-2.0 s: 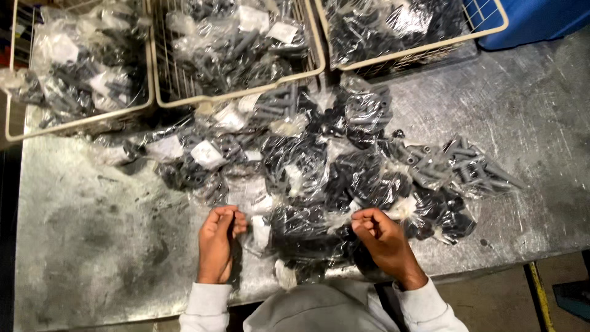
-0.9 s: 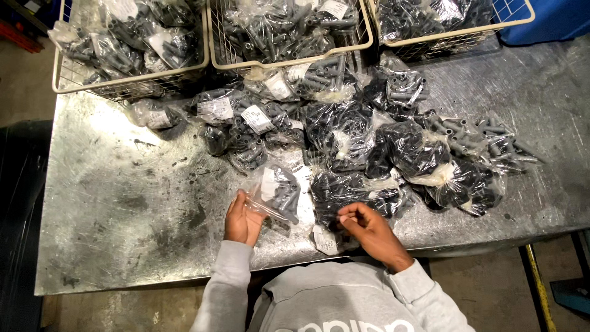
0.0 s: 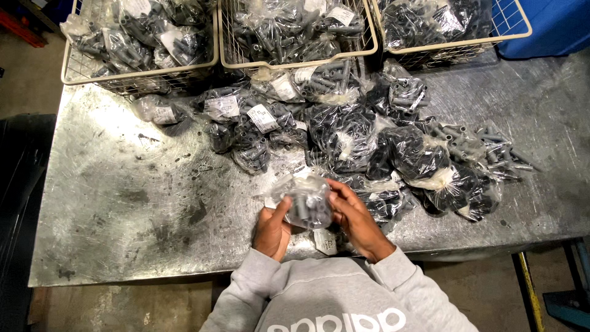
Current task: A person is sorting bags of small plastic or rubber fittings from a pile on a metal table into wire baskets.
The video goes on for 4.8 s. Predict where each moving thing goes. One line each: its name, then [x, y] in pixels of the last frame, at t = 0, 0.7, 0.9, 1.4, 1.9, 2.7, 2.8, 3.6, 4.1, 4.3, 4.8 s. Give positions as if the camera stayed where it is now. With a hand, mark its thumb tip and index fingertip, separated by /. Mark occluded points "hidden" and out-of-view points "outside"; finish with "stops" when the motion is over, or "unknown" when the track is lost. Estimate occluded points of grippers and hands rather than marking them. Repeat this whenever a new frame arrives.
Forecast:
small clear bag of grey fittings: [305, 200] [310, 203] [315, 204] [325, 180] [311, 188] [317, 201] [306, 203] [90, 20] [85, 7] stops
labelled clear bag of grey fittings: [224, 105] [224, 105] [224, 105] [224, 105] [224, 105] [224, 105] [224, 105] [224, 105] [224, 105] [226, 100] [239, 106]
left hand: [290, 198]/[295, 190] [300, 203]/[296, 191] [303, 207]/[298, 195] [276, 187]/[285, 182] [282, 171]/[303, 166] [305, 201]/[289, 188] [285, 196]/[276, 188] [103, 38]/[107, 42] [204, 95]/[197, 110] [214, 88]/[199, 96] [228, 107]/[215, 111]
right hand: [331, 197]/[325, 182] [325, 207]/[318, 192] [329, 204]/[323, 189] [326, 202]/[341, 170] [345, 191]/[335, 175] [343, 205]/[333, 193] [337, 203]/[329, 196] [342, 210]/[337, 207] [326, 201]/[321, 202] [332, 198]/[327, 198] [322, 197]/[316, 198]

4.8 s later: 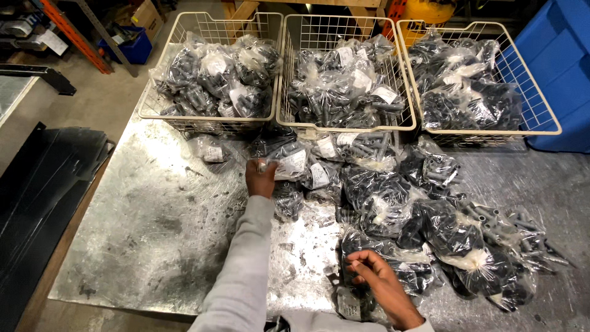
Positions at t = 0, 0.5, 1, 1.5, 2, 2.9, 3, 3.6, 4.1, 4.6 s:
labelled clear bag of grey fittings: [286, 161] [343, 225] [337, 255] [331, 259] [340, 256] [331, 271] [332, 265] [328, 258] stops
left hand: [276, 161]/[265, 163] [339, 271]/[334, 268] [334, 268]/[324, 244] [342, 267]/[324, 259] [330, 261]/[322, 245] [318, 242]/[332, 246] [309, 241]/[329, 237] [314, 249]/[318, 248] [303, 244]/[311, 242] [324, 257]/[319, 248]
right hand: [355, 262]/[348, 261] [359, 233]/[349, 233] [346, 272]/[344, 241] [346, 285]/[345, 249] [352, 275]/[345, 253] [349, 269]/[336, 257] [352, 265]/[340, 253] [351, 263]/[342, 255] [352, 270]/[337, 258] [350, 270]/[342, 255]

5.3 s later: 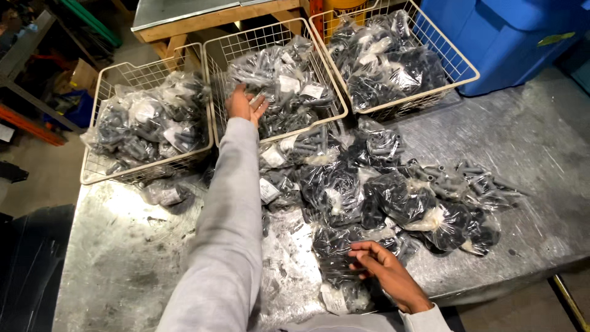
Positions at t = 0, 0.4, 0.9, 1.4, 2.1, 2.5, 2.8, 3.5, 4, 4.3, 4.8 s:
labelled clear bag of grey fittings: [256, 72] [254, 99] [254, 99] [254, 99] hidden hidden hidden hidden hidden hidden hidden
clear bag of grey tee fittings: [278, 187] [278, 187] [268, 191] [293, 240] [303, 259] [299, 261] [293, 259] [308, 257] [297, 153] [262, 100] [262, 100]
left hand: [244, 83]/[242, 87] [278, 187]/[249, 169] [268, 200]/[250, 182] [274, 242]/[294, 251] [293, 272]/[299, 260] [277, 262]/[291, 258] [278, 260]/[289, 253] [293, 265]/[294, 241] [255, 295]/[262, 286] [242, 320]/[249, 310] [299, 280]/[303, 277]
right hand: [360, 252]/[350, 248] [369, 251]/[361, 248] [357, 252]/[349, 250] [334, 245]/[326, 229] [323, 266]/[314, 242] [329, 253]/[320, 241] [318, 276]/[311, 247] [331, 253]/[321, 247] [305, 135]/[299, 135] [293, 106]/[297, 106] [376, 240]/[372, 240]

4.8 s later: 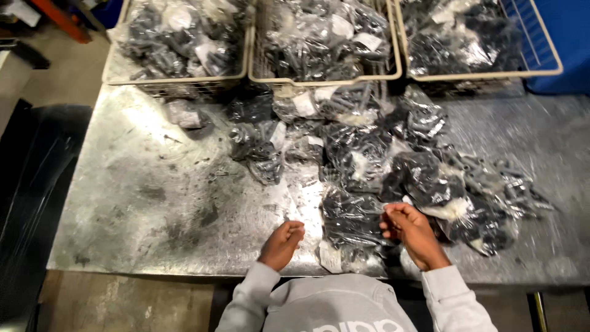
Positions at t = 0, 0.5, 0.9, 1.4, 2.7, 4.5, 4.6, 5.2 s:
large clear bag of black fittings: [358, 219] [362, 224] [364, 217] [339, 221] [362, 203] [504, 27] stops
left hand: [303, 228]/[306, 227] [346, 212]/[327, 213] [346, 212]/[345, 207] [304, 199]/[317, 191] [316, 254]/[322, 239] unknown
right hand: [390, 212]/[385, 211] [395, 225]/[402, 228] [405, 226]/[401, 228] [384, 223]/[379, 205] [369, 179]/[356, 156] outside outside [396, 223]/[403, 214]

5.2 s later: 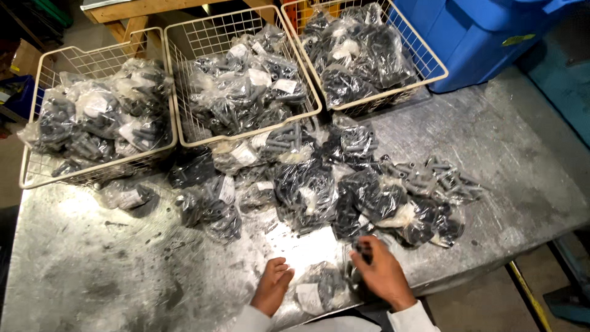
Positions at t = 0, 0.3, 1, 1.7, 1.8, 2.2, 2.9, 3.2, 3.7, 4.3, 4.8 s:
small knotted bag of grey fittings: [323, 289] [324, 286] [325, 287] [303, 272] [301, 269] [286, 274] [275, 278] [261, 278] [121, 168] [111, 80] [111, 80]
left hand: [292, 270]/[286, 260] [311, 273]/[306, 263] [324, 301]/[316, 265] [279, 261]/[289, 256] [278, 267]/[282, 252] [274, 270]/[282, 268] [249, 268]/[247, 267] [258, 278]/[249, 266] [101, 157]/[96, 147] [87, 128]/[85, 125] [161, 284]/[170, 284]
right hand: [352, 254]/[357, 241] [328, 275]/[336, 259] [336, 284]/[344, 280] [307, 276]/[305, 245] [308, 271]/[307, 244] [299, 260]/[292, 244] [288, 262]/[276, 255] [278, 274]/[268, 255] [303, 268]/[297, 261] [312, 271]/[308, 271] [252, 258]/[253, 250]

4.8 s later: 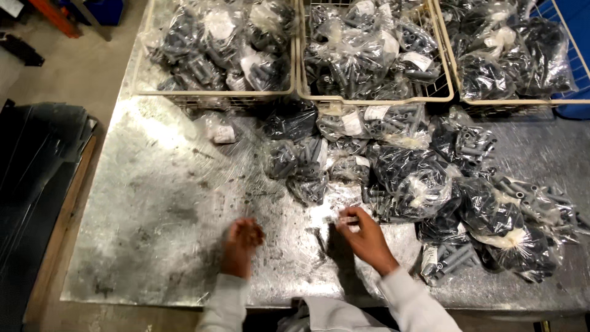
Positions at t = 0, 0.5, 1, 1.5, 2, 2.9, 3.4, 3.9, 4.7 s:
clear bag of grey tubes with long label: [311, 155] [306, 157] [322, 197] [339, 207] [345, 206] [389, 179] [372, 13] [358, 18] [358, 18]
small clear bag of dark grey fittings: [307, 188] [307, 188] [307, 188] [307, 188] [307, 188] [307, 188] [307, 188] [307, 188] [314, 226]
left hand: [247, 221]/[256, 223] [255, 267]/[259, 263] [292, 216]/[295, 204] [308, 203]/[305, 202] [322, 204]/[318, 201] [407, 239]/[394, 232] [333, 285]/[335, 276] [323, 270]/[323, 262] [317, 256]/[290, 230]
right hand: [338, 224]/[338, 216] [305, 161]/[307, 157] [358, 192]/[351, 197] [366, 224]/[353, 225] [406, 207]/[398, 200] [413, 165]/[396, 159] outside/[377, 4] [336, 156]/[332, 150] [343, 199]/[343, 205]

